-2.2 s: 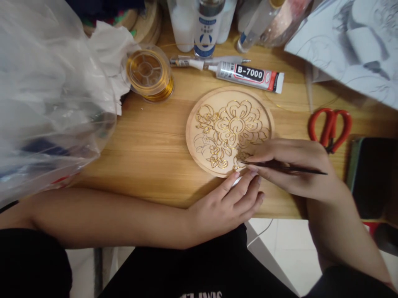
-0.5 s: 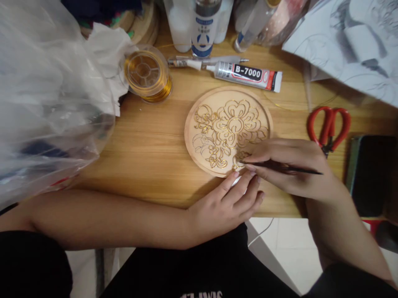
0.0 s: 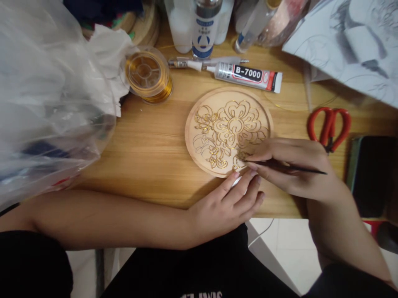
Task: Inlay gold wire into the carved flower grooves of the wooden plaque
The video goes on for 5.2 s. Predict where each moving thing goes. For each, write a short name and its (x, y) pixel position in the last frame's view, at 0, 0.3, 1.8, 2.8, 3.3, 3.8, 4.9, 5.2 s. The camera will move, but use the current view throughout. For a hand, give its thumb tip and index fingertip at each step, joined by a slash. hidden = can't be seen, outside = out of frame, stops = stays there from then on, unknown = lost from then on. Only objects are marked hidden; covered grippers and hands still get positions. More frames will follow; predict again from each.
black tweezers: (284, 166) (283, 166) (276, 182) (277, 181) (277, 183) (280, 181) (280, 178) (281, 174)
right hand: (253, 167)/(253, 167) (253, 168)/(252, 165) (246, 170)/(251, 175) (246, 172)/(250, 173) (245, 170)/(250, 172) (247, 170)/(252, 173) stops

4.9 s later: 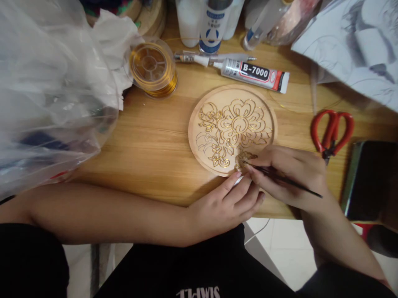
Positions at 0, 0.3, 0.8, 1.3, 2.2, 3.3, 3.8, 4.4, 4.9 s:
black tweezers: (283, 179) (284, 175) (287, 173) (287, 173) (283, 177) (285, 178) (280, 181) (275, 188) (272, 191)
right hand: (250, 170)/(252, 171) (249, 167)/(253, 171) (250, 167)/(255, 171) (249, 167)/(255, 169) (249, 167)/(254, 169) (251, 168)/(253, 168) (248, 170)/(252, 170) (245, 170)/(252, 175) (249, 169)/(255, 180)

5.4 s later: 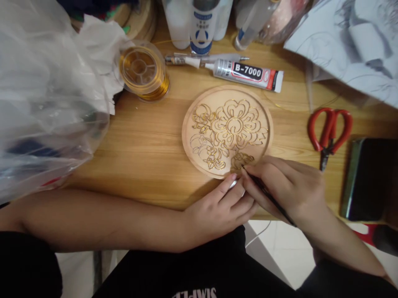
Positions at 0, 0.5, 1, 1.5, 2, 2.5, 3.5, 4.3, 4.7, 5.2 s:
black tweezers: (269, 196) (271, 196) (271, 197) (270, 202) (270, 206) (269, 203) (338, 142) (396, 175) (270, 242) (238, 231)
round wooden plaque with gold flower pattern: (227, 132) (227, 132) (227, 132) (227, 132) (227, 132) (227, 132) (228, 137) (226, 166) (227, 174) (225, 166)
left hand: (246, 211)/(257, 196) (246, 212)/(256, 196) (246, 212)/(257, 196) (245, 213)/(257, 196) (245, 212)/(254, 198) (244, 212)/(255, 197) (245, 207)/(252, 194) (203, 237)/(215, 216) (202, 196)/(208, 189) (199, 195)/(209, 190)
right hand: (248, 172)/(252, 182) (249, 172)/(254, 182) (253, 174)/(256, 185) (253, 175)/(255, 183) (257, 179)/(256, 189) (253, 177)/(252, 187) (295, 128)/(292, 123) (337, 149)/(346, 143) (240, 218)/(252, 214) (218, 202)/(223, 206)

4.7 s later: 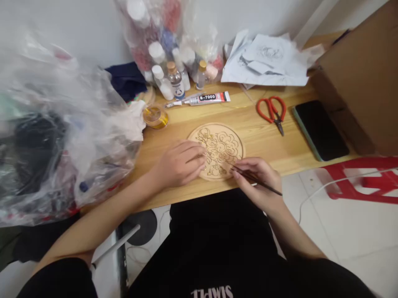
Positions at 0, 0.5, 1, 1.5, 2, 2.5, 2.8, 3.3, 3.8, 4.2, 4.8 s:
black tweezers: (255, 179) (234, 181) (231, 179) (239, 176) (245, 177) (248, 175) (244, 172) (244, 172) (244, 172) (241, 175) (235, 179)
left hand: (204, 167)/(207, 163) (204, 172)/(209, 167) (204, 173)/(210, 167) (207, 171)/(211, 167) (207, 171)/(210, 166) (204, 173)/(212, 164) (205, 176)/(212, 168) (204, 175)/(208, 167) (205, 174)/(209, 168) (206, 179)/(211, 169) (205, 178)/(210, 168)
right hand: (234, 174)/(236, 165) (219, 173)/(218, 169) (217, 173)/(217, 168) (223, 167)/(223, 165) (227, 167)/(230, 161) (230, 167)/(233, 158) (228, 162)/(231, 157) (228, 162)/(233, 157) (228, 163)/(232, 157) (224, 169)/(226, 164) (219, 174)/(220, 170)

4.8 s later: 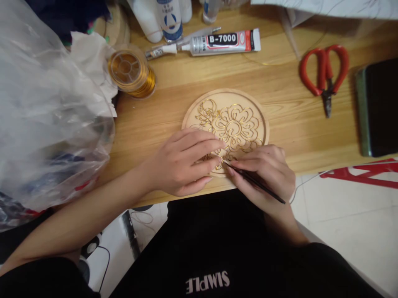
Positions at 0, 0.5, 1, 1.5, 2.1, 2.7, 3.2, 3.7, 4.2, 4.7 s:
black tweezers: (255, 182) (255, 182) (255, 181) (255, 180) (261, 181) (266, 180) (260, 179) (257, 180) stops

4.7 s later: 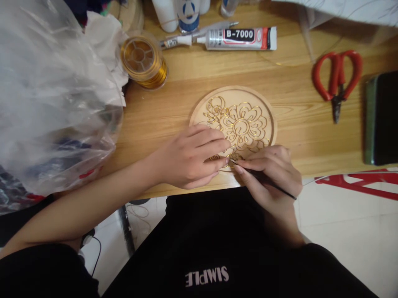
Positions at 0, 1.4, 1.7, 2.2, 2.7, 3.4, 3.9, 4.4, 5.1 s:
black tweezers: (263, 179) (266, 180) (270, 181) (262, 179) (265, 177) (268, 178) (271, 177) (273, 176) (278, 176)
right hand: (236, 169)/(239, 168) (235, 171)/(240, 173) (237, 171)/(241, 172) (235, 172)/(237, 169) (238, 172)/(239, 170) (237, 170)/(241, 172) (239, 170)/(243, 174) (239, 172)/(245, 174) (242, 171)/(248, 175)

